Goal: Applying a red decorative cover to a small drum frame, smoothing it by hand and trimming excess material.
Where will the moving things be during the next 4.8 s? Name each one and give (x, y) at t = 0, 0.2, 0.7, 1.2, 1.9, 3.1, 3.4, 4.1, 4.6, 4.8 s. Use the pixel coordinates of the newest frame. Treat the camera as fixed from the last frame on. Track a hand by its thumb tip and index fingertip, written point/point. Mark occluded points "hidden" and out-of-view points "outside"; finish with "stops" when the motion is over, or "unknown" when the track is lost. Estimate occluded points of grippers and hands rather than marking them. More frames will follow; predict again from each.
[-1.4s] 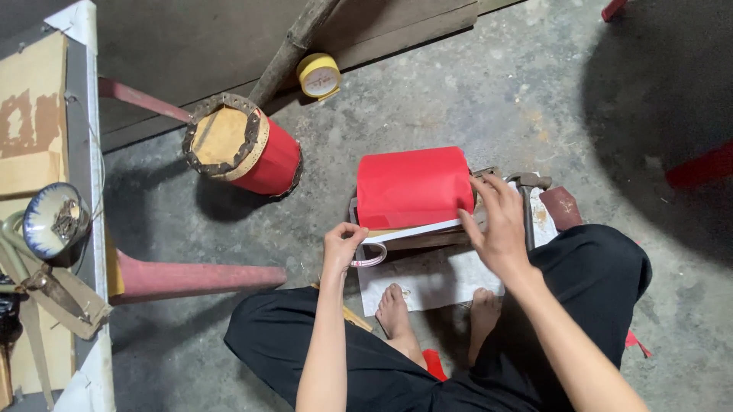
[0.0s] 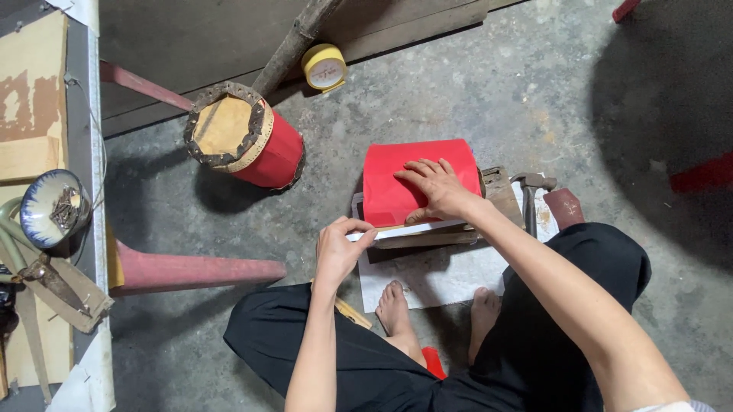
small roll of white tape: (362, 238) (360, 237) (349, 236) (345, 232) (349, 232) (354, 235) stops
left hand: (374, 236)/(373, 231) (371, 235)/(370, 229) (355, 232)/(357, 227) (358, 230)/(358, 225) (360, 228)/(360, 226) (366, 224)/(364, 219) stops

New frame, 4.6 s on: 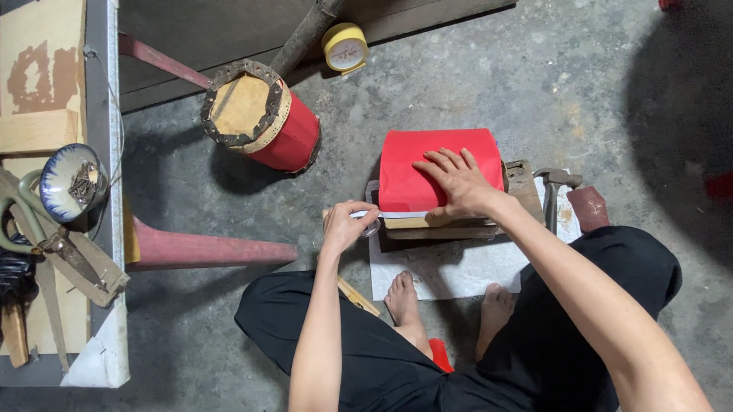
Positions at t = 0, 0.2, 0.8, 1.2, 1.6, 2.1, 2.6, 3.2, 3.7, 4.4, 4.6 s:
left hand: (378, 213)/(378, 209) (377, 213)/(377, 209) (397, 215)/(377, 212) (409, 215)/(381, 211) (411, 213)/(378, 196) (402, 217)/(366, 187) (390, 218)/(353, 184) (416, 211)/(375, 167) (417, 210)/(375, 167) (416, 212)/(385, 161) (458, 218)/(447, 167)
right hand: (429, 220)/(418, 164) (430, 220)/(418, 165) (426, 220)/(418, 164) (421, 220)/(417, 163) (417, 217)/(417, 162) (439, 218)/(417, 165) (447, 221)/(418, 166) (449, 222)/(434, 160) (466, 220)/(444, 162) (471, 220)/(456, 146) (510, 183)/(523, 151)

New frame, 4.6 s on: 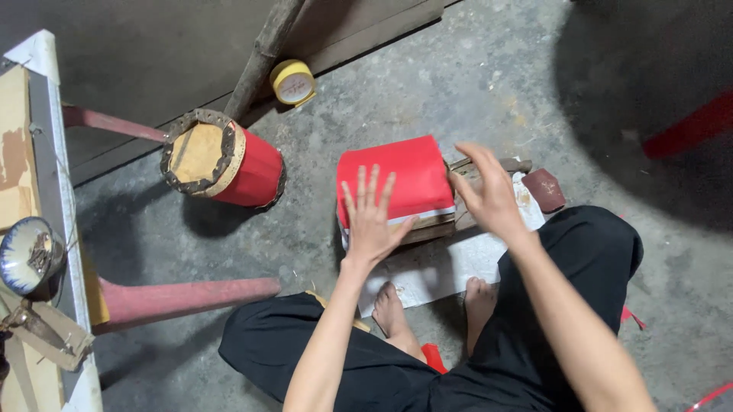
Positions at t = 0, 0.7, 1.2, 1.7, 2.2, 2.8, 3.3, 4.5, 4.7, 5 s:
left hand: (417, 219)/(395, 174) (453, 217)/(426, 168) (458, 212)/(432, 167) (455, 211)/(434, 168) (455, 210)/(431, 167) (455, 210)/(430, 167) (454, 211)/(431, 167) (364, 233)/(344, 223) stops
right hand: (451, 178)/(455, 146) (450, 243)/(463, 212) (449, 239)/(462, 208) (457, 234)/(462, 208) (456, 236)/(464, 205) (456, 229)/(460, 206) (456, 229)/(463, 200) (436, 216)/(453, 206) (444, 213)/(454, 207) (452, 209)/(455, 204)

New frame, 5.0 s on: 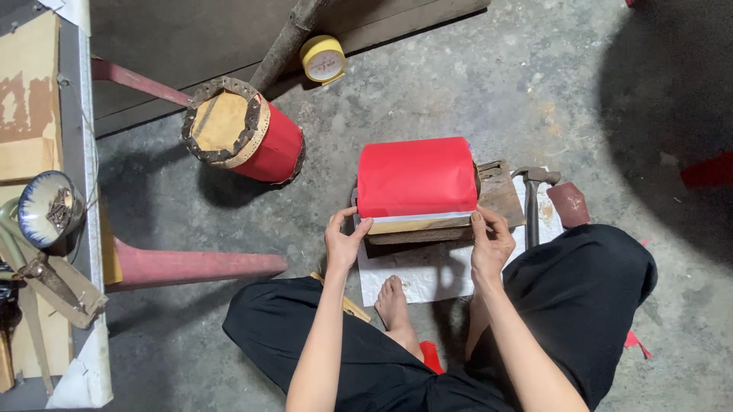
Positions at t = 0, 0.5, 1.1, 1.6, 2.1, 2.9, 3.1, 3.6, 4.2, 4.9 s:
left hand: (373, 222)/(359, 210) (368, 220)/(362, 210) (372, 223)/(360, 212) (362, 218)/(360, 211) (382, 223)/(359, 209) (377, 202)/(350, 180) (405, 204)/(364, 175) (404, 208)/(370, 177) (414, 215)/(372, 176) (414, 215)/(379, 178)
right hand: (473, 211)/(478, 206) (478, 214)/(481, 209) (472, 213)/(482, 209) (473, 213)/(481, 209) (461, 216)/(481, 210) (440, 214)/(469, 188) (406, 218)/(443, 185) (424, 214)/(472, 184) (435, 209)/(494, 182) (459, 210)/(489, 187)

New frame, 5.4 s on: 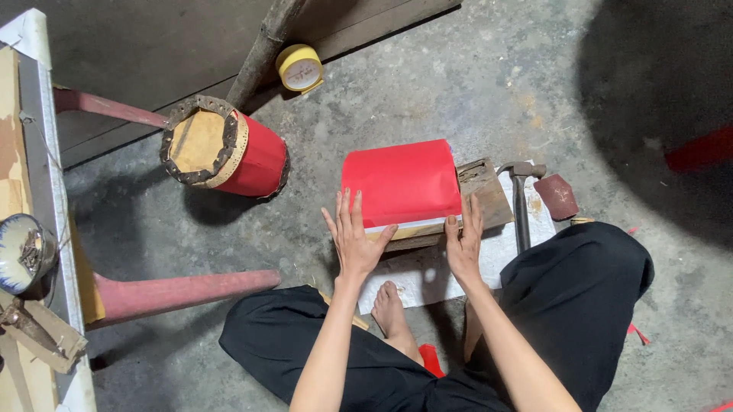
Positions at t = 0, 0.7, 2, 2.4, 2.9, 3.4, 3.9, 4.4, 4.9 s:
small roll of white tape: hidden hidden hidden (350, 234) (346, 220) (342, 221) (333, 230) (331, 225) (340, 227)
left hand: (400, 225)/(361, 192) (397, 225)/(363, 193) (353, 222)/(344, 198) (338, 222)/(345, 216) (351, 219)/(355, 218) (354, 225)/(342, 205) (350, 224)/(353, 218) (341, 222)/(345, 215) (343, 224)/(343, 217)
right hand: (450, 214)/(459, 192) (454, 214)/(458, 193) (460, 209)/(464, 187) (460, 207)/(468, 182) (427, 225)/(431, 202) (375, 243)/(360, 230) (378, 243)/(362, 230) (441, 243)/(423, 224) (622, 284)/(618, 276)

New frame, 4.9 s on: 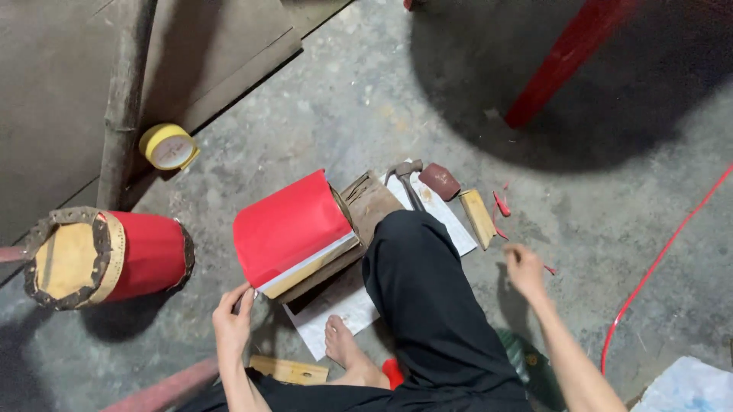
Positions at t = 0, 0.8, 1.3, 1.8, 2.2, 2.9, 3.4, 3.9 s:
small roll of white tape: (245, 300) (268, 319) (228, 338) stops
left hand: (252, 294)/(250, 286) (258, 314)/(255, 289) (216, 318)/(190, 311) (350, 339)/(328, 303) outside outside outside outside
right hand: (511, 254)/(506, 248) (478, 226)/(468, 215) (323, 292)/(307, 291) (353, 232)/(294, 235) (318, 391)/(294, 354) (330, 353)/(324, 351) (335, 343)/(330, 342) outside

